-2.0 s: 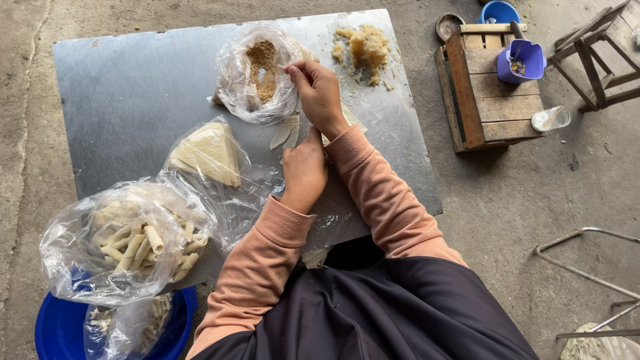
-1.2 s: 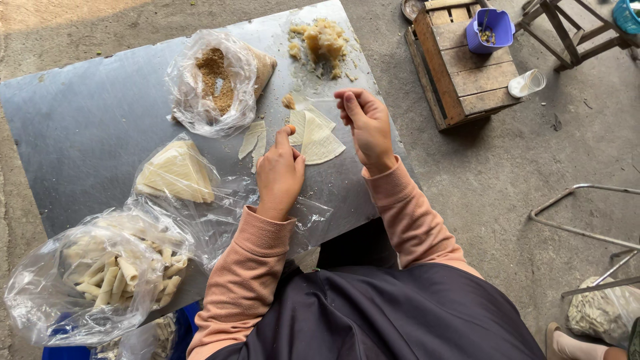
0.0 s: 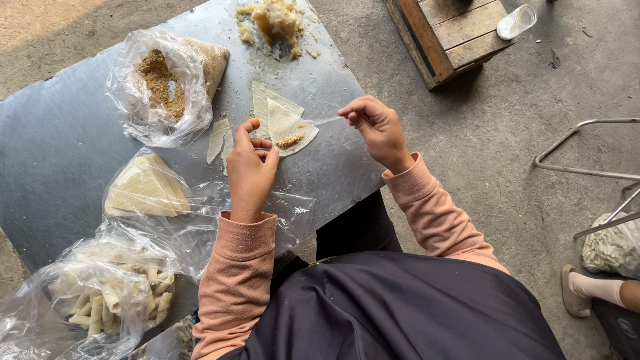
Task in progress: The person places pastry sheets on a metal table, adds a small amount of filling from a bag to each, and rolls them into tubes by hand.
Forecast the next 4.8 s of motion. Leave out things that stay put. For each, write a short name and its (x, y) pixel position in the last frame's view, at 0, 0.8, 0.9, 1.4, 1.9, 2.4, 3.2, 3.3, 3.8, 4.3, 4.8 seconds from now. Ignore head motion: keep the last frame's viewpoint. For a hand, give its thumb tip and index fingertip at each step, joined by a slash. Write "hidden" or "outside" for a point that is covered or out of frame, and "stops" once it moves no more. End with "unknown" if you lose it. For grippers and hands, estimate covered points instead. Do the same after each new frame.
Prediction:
triangular pastry sheet: (290, 128) (280, 124) (280, 124) (282, 126) (277, 122) (276, 120) (271, 119) (272, 120) (268, 120) (270, 122) (282, 139)
left hand: (273, 149)/(256, 124) (275, 140)/(261, 119) (278, 141)/(263, 119) (283, 139)/(268, 116) (281, 138)/(268, 116) (283, 138)/(268, 116) (283, 146)/(280, 127) (281, 139)/(276, 123) (279, 138)/(270, 122) (276, 141)/(280, 128) (282, 152)/(277, 135)
right hand: (348, 115)/(341, 114) (301, 96)/(304, 89) (313, 123)/(317, 114) (308, 135)/(309, 130) (297, 143)/(288, 133) (300, 147)/(288, 132) (292, 156)/(283, 140) (292, 151)/(284, 141) (288, 136)/(291, 129) (291, 139)/(288, 136) (294, 149)/(294, 142)

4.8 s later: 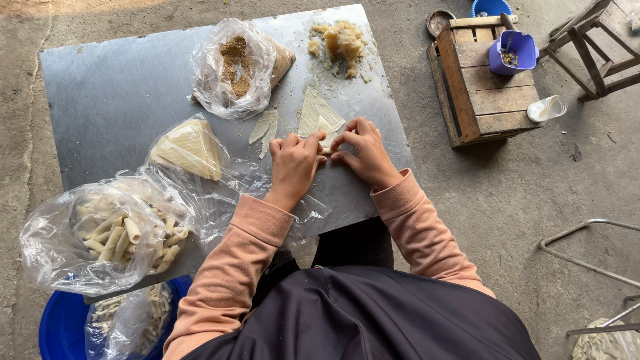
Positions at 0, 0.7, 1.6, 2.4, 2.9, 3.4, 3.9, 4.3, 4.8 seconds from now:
clear plastic spoon: hidden hidden hidden hidden hidden hidden hidden (232, 61) (245, 59)
triangular pastry sheet: (330, 138) (327, 135) (322, 148) (204, 194) (96, 236) (111, 242) stops
triangular pastry sheet: (316, 112) (316, 112) (316, 112) (316, 112) (318, 105) (312, 117) (310, 125) (308, 131) (307, 138)
left hand: (322, 152)/(323, 135) (321, 146)/(323, 134) (316, 155)/(302, 129) (312, 141)/(305, 122) (96, 238)/(46, 234) (276, 155)/(268, 138) (299, 147)/(294, 136) (295, 146)/(293, 138) (301, 147)/(292, 125)
right hand: (333, 152)/(336, 146) (334, 145)/(334, 142) (327, 152)/(334, 143) (325, 102)/(331, 102) (308, 129)/(308, 128) (303, 143)/(303, 140) (239, 107)/(247, 84) (242, 61)/(244, 60) (256, 59)/(256, 51)

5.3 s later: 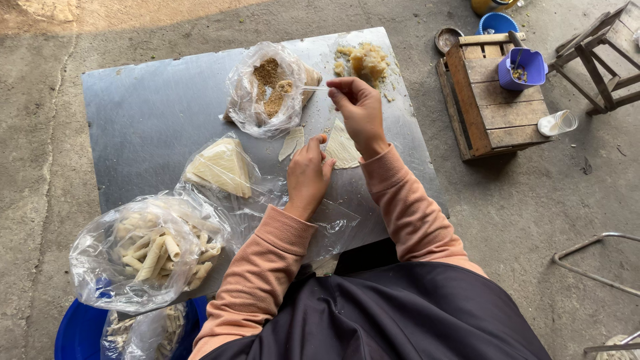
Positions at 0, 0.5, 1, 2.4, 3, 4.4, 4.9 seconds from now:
clear plastic spoon: (305, 88) (357, 145) (357, 148) (308, 86) hidden hidden hidden
left hand: (335, 161)/(325, 139) (330, 160)/(322, 141) (329, 160)/(324, 139) (340, 159)/(337, 136) (342, 155)/(338, 133) (335, 165)/(341, 150) (331, 167)/(344, 147)
right hand: (330, 92)/(329, 85) (384, 148)/(380, 142) (383, 151)/(379, 145) (332, 95)/(331, 83) (371, 156)/(376, 150) (342, 167)/(338, 159) (342, 163)/(341, 159)

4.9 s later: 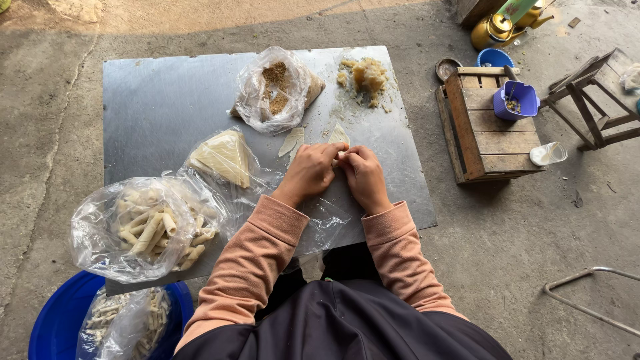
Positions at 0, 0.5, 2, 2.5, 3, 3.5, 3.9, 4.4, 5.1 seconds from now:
left hand: (331, 165)/(344, 145) (335, 159)/(342, 146) (336, 160)/(338, 149) (334, 156)/(330, 139) (338, 152)/(343, 137) (339, 155)/(331, 139) (341, 156)/(343, 140) (341, 155)/(334, 141) (341, 145)/(341, 135)
right hand: (342, 162)/(341, 158) (341, 165)/(340, 158) (351, 162)/(351, 157) (341, 158)/(346, 156) (346, 157)/(350, 153) (349, 157)/(352, 153) (346, 154)/(353, 150) (348, 154)/(351, 149) (348, 149)/(351, 145)

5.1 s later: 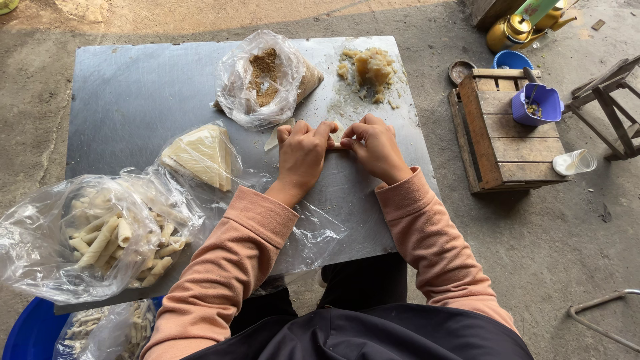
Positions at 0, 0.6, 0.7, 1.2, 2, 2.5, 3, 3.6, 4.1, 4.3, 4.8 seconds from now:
right hand: (343, 145)/(346, 141) (342, 138)/(343, 134) (344, 142)/(343, 137) (404, 104)/(380, 84) (377, 100)/(361, 94) (395, 104)/(374, 88) (386, 102)/(366, 93) (359, 126)/(335, 120) (355, 124)/(338, 117) (360, 126)/(344, 124) (356, 136)/(341, 138)

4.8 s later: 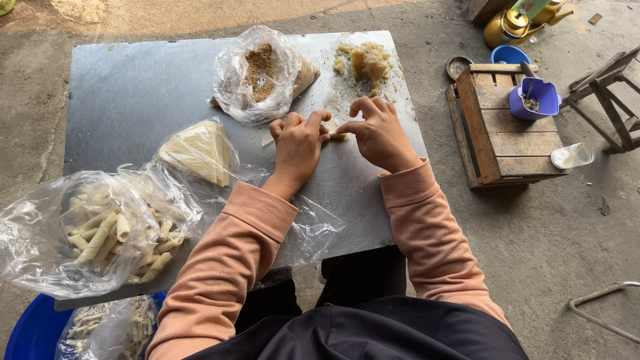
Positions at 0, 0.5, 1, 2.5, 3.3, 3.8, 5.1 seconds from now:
triangular pastry sheet: (334, 133) (336, 133) (333, 132) (330, 129) (332, 124) (334, 112) (222, 159)
left hand: (328, 132)/(330, 117) (329, 132)/(330, 117) (327, 130)/(329, 116) (330, 126)/(331, 114) (319, 123)/(328, 106) (314, 124)/(331, 97) (220, 169)/(188, 144)
right hand: (355, 130)/(339, 132) (357, 120)/(333, 110) (349, 119)/(341, 111) (337, 131)/(342, 127) (351, 130)/(337, 124) (354, 125)/(339, 102) (369, 101)/(363, 66)

